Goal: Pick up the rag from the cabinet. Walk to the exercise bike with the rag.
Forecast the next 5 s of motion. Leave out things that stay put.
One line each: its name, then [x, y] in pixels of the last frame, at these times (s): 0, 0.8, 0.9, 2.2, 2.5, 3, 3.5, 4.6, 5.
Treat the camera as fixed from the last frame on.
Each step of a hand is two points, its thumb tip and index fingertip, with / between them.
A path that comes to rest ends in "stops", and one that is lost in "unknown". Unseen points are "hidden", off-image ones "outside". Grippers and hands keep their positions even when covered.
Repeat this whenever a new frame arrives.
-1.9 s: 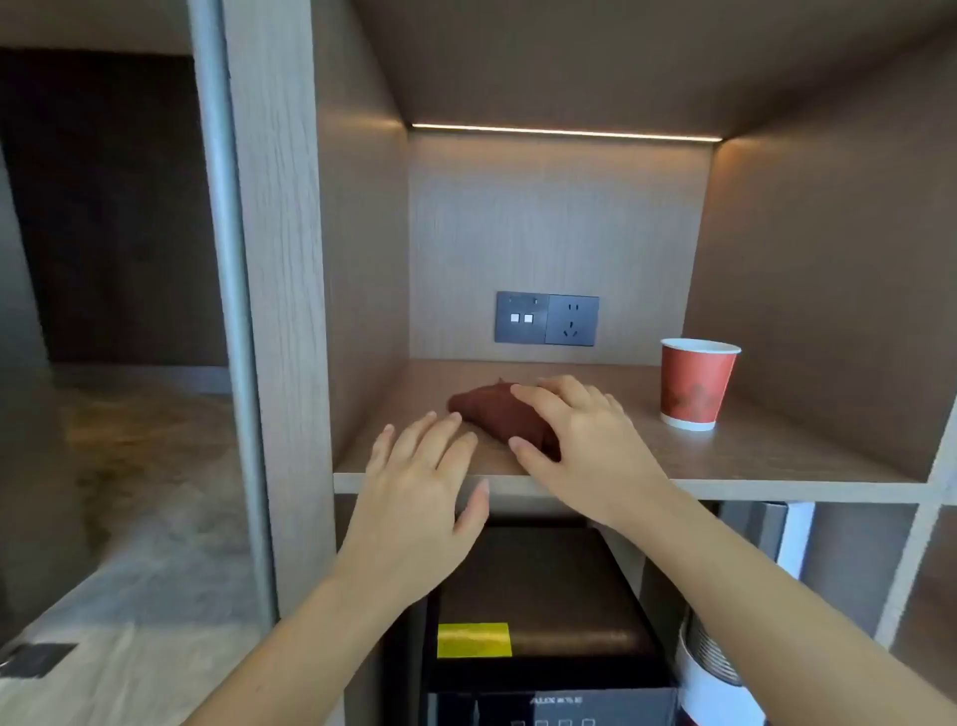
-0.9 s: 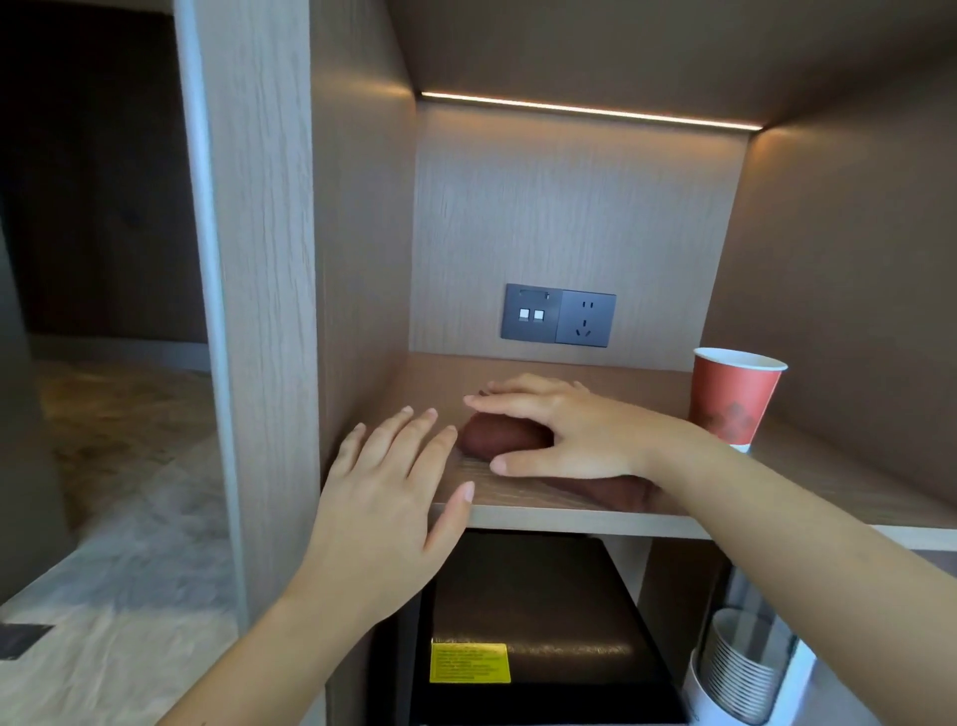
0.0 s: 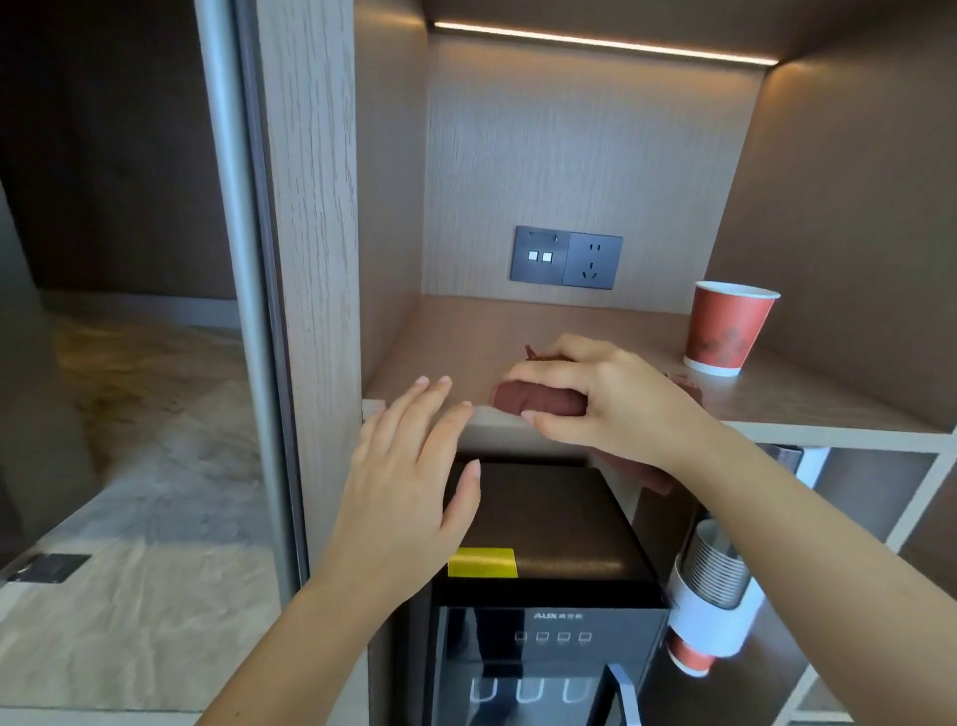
dark red-brown rag: [568, 404] outside outside hidden hidden hidden hidden hidden hidden
left hand: [472, 455]/[464, 408] outside outside unknown
right hand: [524, 411]/[496, 374] outside/[156, 718] outside unknown

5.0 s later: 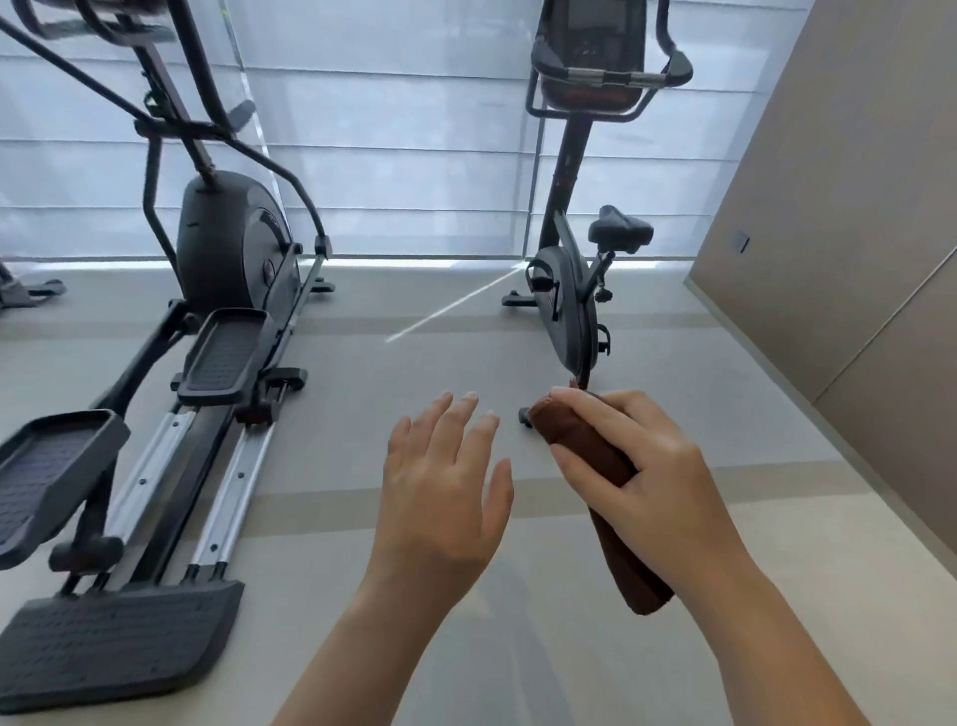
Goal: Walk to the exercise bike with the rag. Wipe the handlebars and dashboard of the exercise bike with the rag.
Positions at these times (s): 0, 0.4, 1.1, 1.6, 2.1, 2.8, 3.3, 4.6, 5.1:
dark red-brown rag: [610, 467] [569, 267] [508, 160] [482, 130] [503, 94] [513, 36] [547, 15] [553, 23] [545, 20]
left hand: [499, 458]/[485, 422] [506, 288]/[501, 265] [477, 175]/[474, 170] [463, 152]/[463, 141] [485, 108]/[487, 100] [510, 56]/[514, 45] [535, 27]/[537, 13] [539, 32]/[545, 4] [537, 31]/[544, 8]
right hand: [556, 450]/[551, 390] [543, 259]/[545, 229] [492, 154]/[495, 142] [471, 124]/[475, 116] [495, 90]/[500, 79] [508, 30]/[515, 20] [541, 10]/outside stops

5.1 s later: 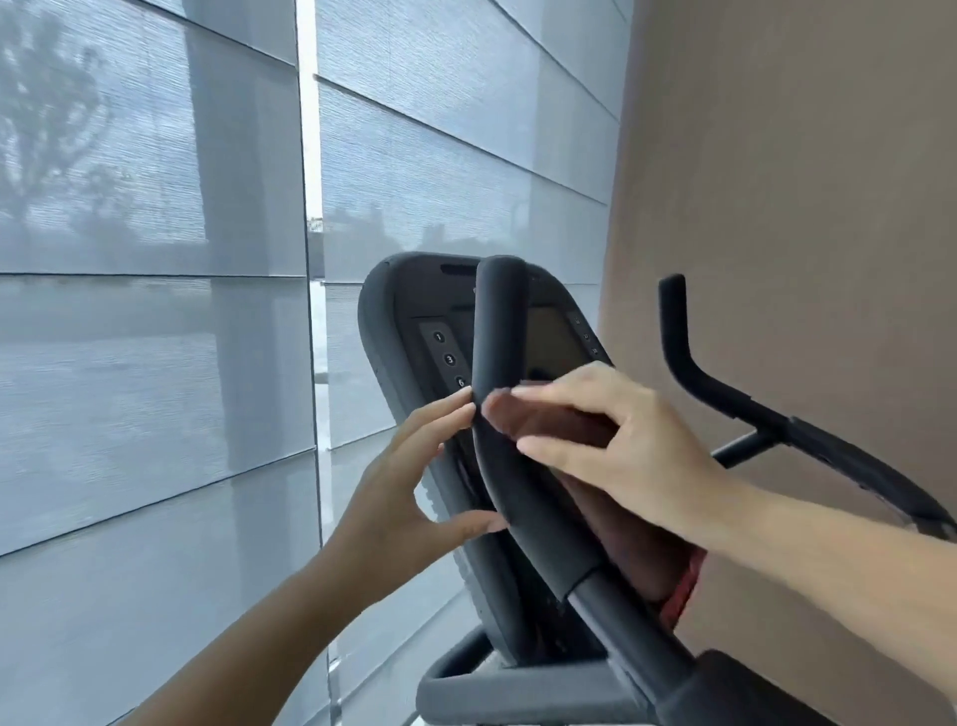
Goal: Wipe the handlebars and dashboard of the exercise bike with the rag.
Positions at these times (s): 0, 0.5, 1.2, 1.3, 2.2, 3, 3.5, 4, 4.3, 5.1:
dark red-brown rag: [598, 494] [521, 477] [515, 390] [500, 363] [454, 384] [467, 501] [545, 590] [643, 683] outside outside
left hand: [516, 524]/[489, 405] [462, 503]/[474, 403] [447, 495]/[473, 392] [439, 489]/[474, 391] [445, 435]/[470, 407] [433, 461]/[458, 451] [500, 496]/[519, 418] [529, 560]/[546, 494] [560, 614]/[576, 532] [634, 656]/[622, 578]
right hand: [520, 447]/[506, 388] [484, 488]/[465, 427] [479, 342]/[478, 281] [474, 331]/[475, 274] [445, 369]/[460, 318] [464, 507]/[463, 433] [521, 525]/[503, 450] [573, 589]/[534, 511] [697, 714]/[653, 617] [671, 694]/[665, 611]

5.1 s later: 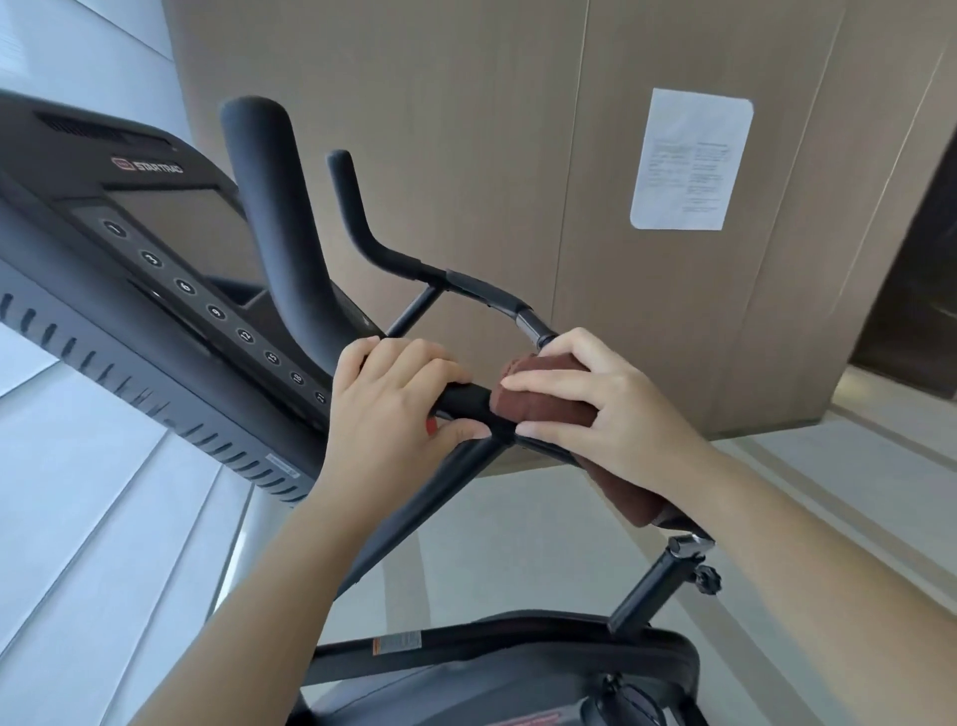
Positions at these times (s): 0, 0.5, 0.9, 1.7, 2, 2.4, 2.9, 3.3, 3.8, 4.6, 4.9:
dark red-brown rag: [565, 413] [554, 411] [547, 426] [639, 441] [672, 433] [610, 406] [593, 401] [641, 400] [644, 401] [677, 422] [637, 450]
left hand: [499, 413]/[459, 383] [513, 415]/[454, 384] [502, 406]/[450, 385] [518, 422]/[457, 380] [552, 433]/[458, 385] [576, 426]/[461, 378] [570, 427]/[468, 375] [568, 433]/[465, 375] [636, 462]/[536, 405] [635, 461]/[534, 414] [571, 471]/[520, 419]
right hand: [521, 420]/[502, 380] [519, 384]/[527, 346] [529, 395]/[539, 362] [587, 411]/[563, 381] [626, 430]/[594, 400] [563, 404]/[536, 372] [545, 401]/[521, 366] [596, 411]/[574, 382] [623, 415]/[601, 391] [669, 442]/[645, 423] [634, 466]/[607, 448]

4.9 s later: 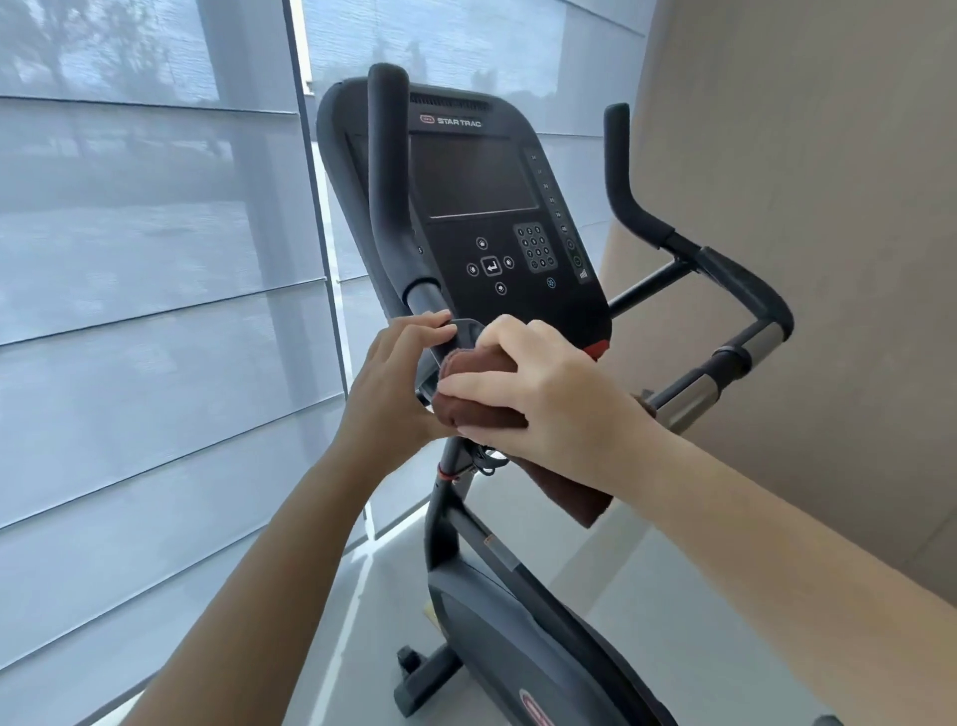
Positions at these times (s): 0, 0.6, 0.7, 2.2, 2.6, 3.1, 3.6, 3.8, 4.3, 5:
dark red-brown rag: [501, 416] [613, 457] [653, 477] [676, 412] [669, 418] [700, 407] [697, 408] [663, 439] [688, 421] [678, 422]
left hand: [485, 416]/[451, 336] [499, 444]/[462, 334] [531, 473]/[493, 358] [639, 467]/[580, 419] [635, 468]/[580, 422] [636, 466]/[584, 420] [640, 467]/[585, 422] [638, 460]/[585, 423] [642, 468]/[586, 420] [642, 468]/[583, 418]
right hand: [467, 415]/[450, 380] [559, 424]/[537, 381] [604, 462]/[585, 413] [651, 382]/[639, 373] [640, 389]/[631, 380] [636, 376]/[627, 376] [691, 374]/[675, 366] [647, 416]/[633, 395] [683, 412]/[674, 385] [665, 401]/[658, 380]

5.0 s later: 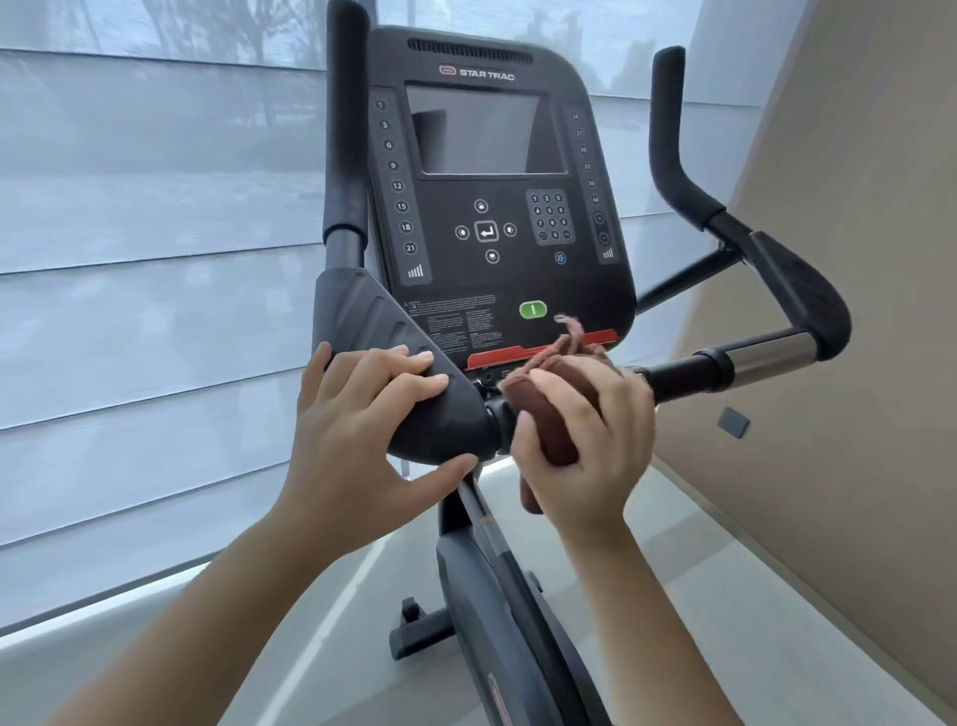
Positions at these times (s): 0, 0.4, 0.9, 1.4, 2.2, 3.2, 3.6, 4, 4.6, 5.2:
dark red-brown rag: [550, 416] [693, 379] [676, 388] [741, 363] [742, 367] [771, 367] [794, 357] [792, 354] [762, 369] [795, 359]
left hand: [474, 454]/[441, 389] [574, 416]/[562, 373] [607, 411]/[612, 392] [686, 378]/[669, 374] [682, 384]/[671, 379] [709, 369]/[682, 363] [692, 374]/[680, 364] [681, 379]/[671, 377] [679, 387]/[668, 385] [677, 387]/[667, 383]
right hand: [537, 389]/[542, 364] [676, 344]/[672, 334] [647, 354]/[635, 342] [719, 336]/[709, 325] [741, 336]/[730, 326] [748, 361]/[753, 336] [776, 347]/[780, 327] [758, 326]/[737, 317] [706, 342]/[687, 333] [763, 323]/[759, 312]

